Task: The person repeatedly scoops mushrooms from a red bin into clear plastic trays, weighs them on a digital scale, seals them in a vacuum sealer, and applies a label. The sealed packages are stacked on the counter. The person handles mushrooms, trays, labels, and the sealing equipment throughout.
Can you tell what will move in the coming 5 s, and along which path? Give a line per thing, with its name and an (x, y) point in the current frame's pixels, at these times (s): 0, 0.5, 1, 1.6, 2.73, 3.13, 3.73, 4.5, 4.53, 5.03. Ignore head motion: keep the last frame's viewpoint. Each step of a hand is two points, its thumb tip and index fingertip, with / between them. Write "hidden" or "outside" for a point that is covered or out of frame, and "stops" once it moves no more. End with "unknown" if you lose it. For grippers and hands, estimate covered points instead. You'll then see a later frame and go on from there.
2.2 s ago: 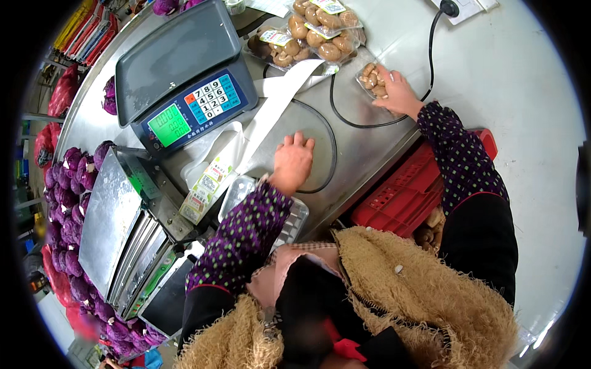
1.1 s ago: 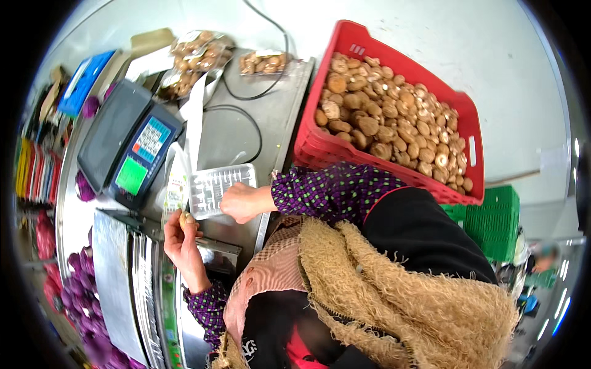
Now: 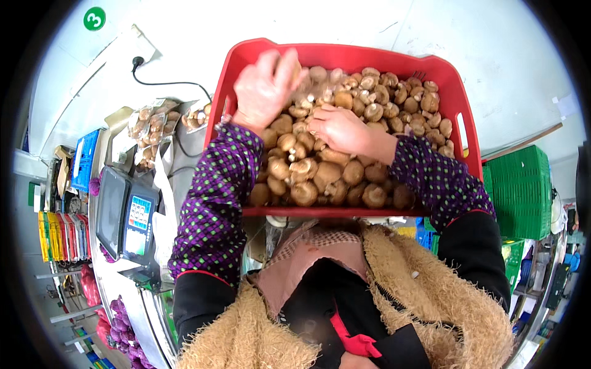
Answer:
clear plastic mushroom tray: (309, 97) (303, 114) (302, 111) (294, 102) stops
brown mushroom: (295, 72) (297, 107) (295, 99) (288, 107) (288, 107) (288, 107) hidden hidden hidden hidden
left hand: (297, 72)/(290, 52) (300, 123)/(292, 108) (305, 115)/(294, 96) (285, 96)/(293, 78) (244, 118)/(243, 98) (254, 133)/(248, 117) (242, 122)/(245, 110) (260, 118)/(251, 118) (259, 118)/(249, 118) (263, 121)/(259, 109)
right hand: (321, 134)/(313, 131) (312, 104)/(308, 101) (324, 87)/(309, 74) (334, 83)/(316, 76) (278, 81)/(272, 72) (271, 94)/(260, 87) (328, 85)/(315, 73) (347, 97)/(344, 76) (343, 92)/(341, 70) (294, 110)/(288, 82)

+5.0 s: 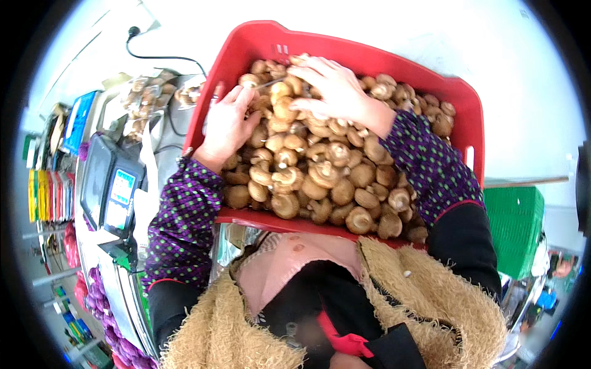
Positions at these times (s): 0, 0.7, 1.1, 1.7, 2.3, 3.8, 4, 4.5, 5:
brown mushroom: hidden (321, 92) (301, 88) (301, 88) (301, 88) (301, 88) (301, 88) (301, 88) hidden
left hand: (253, 116)/(250, 103) (269, 133)/(264, 125) (227, 156)/(233, 142) (240, 198)/(239, 171) (250, 185)/(242, 170) (242, 162)/(240, 145) (239, 137)/(239, 136) (269, 70)/(262, 76) (269, 87)/(259, 87)
right hand: (289, 110)/(287, 77) (316, 112)/(324, 83) (329, 147)/(329, 140) (291, 170)/(283, 153) (264, 138)/(254, 117) (335, 102)/(334, 95) (339, 104)/(339, 92) (339, 118)/(336, 118) (468, 102)/(468, 96)

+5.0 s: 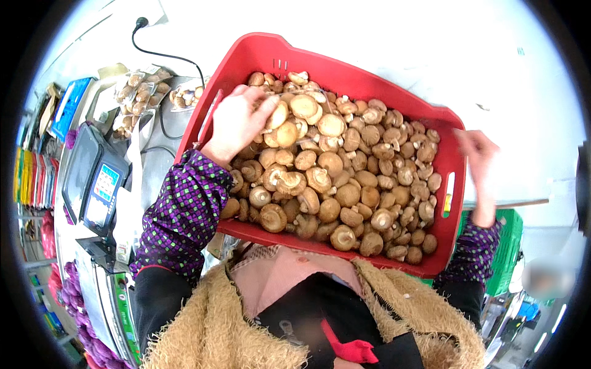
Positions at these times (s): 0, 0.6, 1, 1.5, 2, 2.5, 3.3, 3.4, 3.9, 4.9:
clear plastic mushroom tray: (297, 117) (285, 120) (285, 117) (286, 111) (123, 139) (78, 176) stops
clear plastic mushroom tray: hidden hidden hidden hidden (165, 229) (165, 229) (158, 232) (155, 232) (164, 228) (151, 227)
left hand: (272, 99)/(260, 98) (271, 126)/(238, 106) (276, 142)/(242, 95) (270, 133)/(239, 86) (118, 172)/(91, 142) (78, 194)/(66, 186) (131, 248)/(124, 238) (147, 245)/(139, 237) (153, 243)/(147, 237) (143, 243)/(137, 239)
right hand: (457, 135)/(458, 129) (327, 141)/(329, 113) (319, 126)/(322, 88) (322, 129)/(331, 83) (149, 137)/(151, 78) (89, 172)/(83, 144) (161, 228)/(160, 222) (171, 236)/(168, 229) (169, 258)/(169, 252) (166, 256)/(164, 252)

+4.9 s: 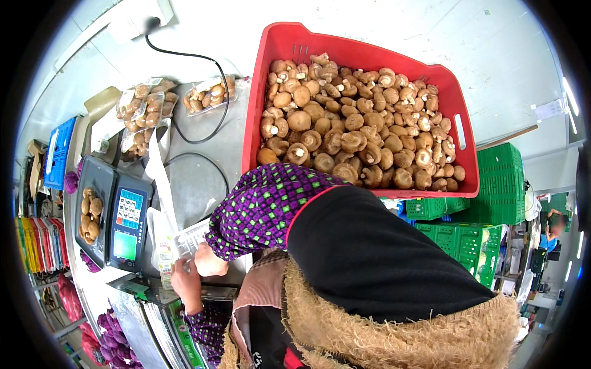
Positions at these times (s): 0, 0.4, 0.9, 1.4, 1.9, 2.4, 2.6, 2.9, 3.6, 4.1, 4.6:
clear plastic mushroom tray: (196, 240) (195, 204) (370, 77) (374, 62) (374, 62) (354, 70) (353, 69) (378, 87) (396, 97) stops
left hand: (188, 262)/(180, 260) (170, 262)/(161, 249) (319, 89)/(327, 73) (307, 141)/(295, 107) (312, 131)/(290, 91) (348, 90)/(329, 61) (343, 88)/(323, 58) (365, 92)/(349, 62) (367, 144)/(375, 118) (362, 165)/(377, 127) (367, 160)/(386, 132)
right hand: (216, 269)/(213, 265) (216, 247)/(208, 233) (360, 115)/(351, 109) (320, 115)/(291, 97) (313, 115)/(296, 89) (353, 70)/(349, 51) (360, 70)/(358, 59) (392, 88)/(386, 83) (394, 145)/(391, 133) (396, 156)/(392, 138) (395, 161)/(392, 140)

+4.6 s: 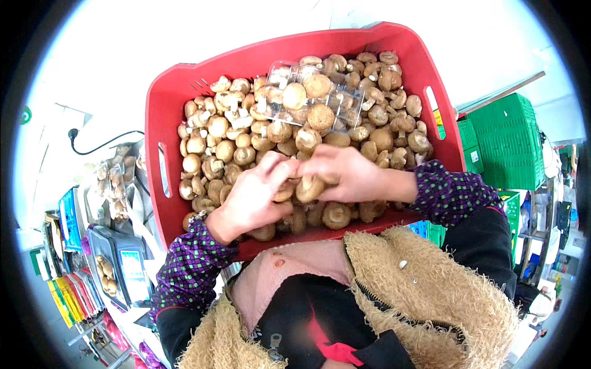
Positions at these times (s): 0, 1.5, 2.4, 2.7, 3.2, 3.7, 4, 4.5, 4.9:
clear plastic mushroom tray: (312, 98) (293, 123) (299, 119) (304, 121) (304, 122) (301, 121) (292, 123) (293, 118) (154, 145)
brown mushroom: hidden hidden (321, 165) (317, 104) (321, 107) (322, 115) (327, 113) (318, 109) (164, 113)
left hand: (284, 201)/(296, 163) (264, 115)/(240, 99) (286, 117)/(282, 88) (294, 127)/(281, 94) (295, 118)/(280, 90) (284, 118)/(269, 87) (268, 151)/(261, 109) (268, 150)/(258, 97) (157, 187)/(122, 150)
right hand: (319, 193)/(304, 172) (307, 108)/(301, 83) (328, 159)/(324, 146) (326, 97)/(324, 88) (328, 101)/(328, 90) (332, 114)/(325, 93) (334, 111)/(328, 89) (328, 106)/(332, 96) (176, 104)/(178, 88)

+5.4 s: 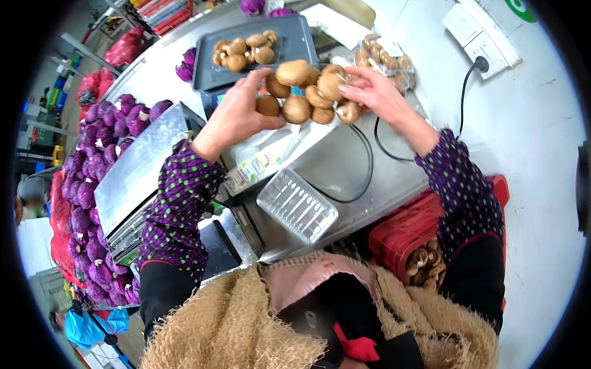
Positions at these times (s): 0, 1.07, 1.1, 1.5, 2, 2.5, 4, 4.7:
clear plastic mushroom tray: (245, 52) (253, 52) (252, 54) (222, 61) (144, 151) (127, 160) (135, 163) (139, 164)
clear plastic mushroom tray: (309, 94) (335, 149) stops
left hand: (285, 122)/(273, 70) (223, 38)/(214, 44) (225, 39)/(218, 47) (190, 55)/(190, 66) (124, 155)/(129, 158) (149, 180)/(142, 168) (124, 162)/(118, 159) (127, 160)/(127, 151)
right hand: (344, 89)/(347, 73) (286, 40)/(298, 37) (282, 39)/(294, 38) (247, 37)/(257, 35) (158, 130)/(168, 118) (156, 119)/(164, 101) (148, 135)/(153, 122) (153, 193)/(143, 180)

